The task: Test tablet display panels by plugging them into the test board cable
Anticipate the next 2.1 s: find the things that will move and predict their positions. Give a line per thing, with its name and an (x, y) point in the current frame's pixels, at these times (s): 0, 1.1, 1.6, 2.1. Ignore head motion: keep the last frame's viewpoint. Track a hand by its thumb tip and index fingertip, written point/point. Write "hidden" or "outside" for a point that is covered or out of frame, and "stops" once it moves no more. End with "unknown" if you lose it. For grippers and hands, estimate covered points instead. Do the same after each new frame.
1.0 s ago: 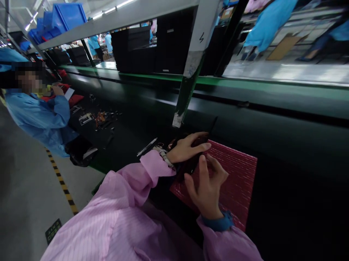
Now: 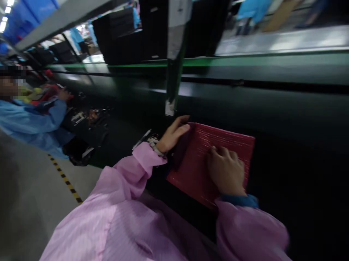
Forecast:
black tablet display panel: (183, 144) (188, 146) (179, 140) (180, 131)
left hand: (188, 125)/(189, 118) (193, 130)/(195, 122) (184, 118)/(185, 114) (177, 115)/(185, 110)

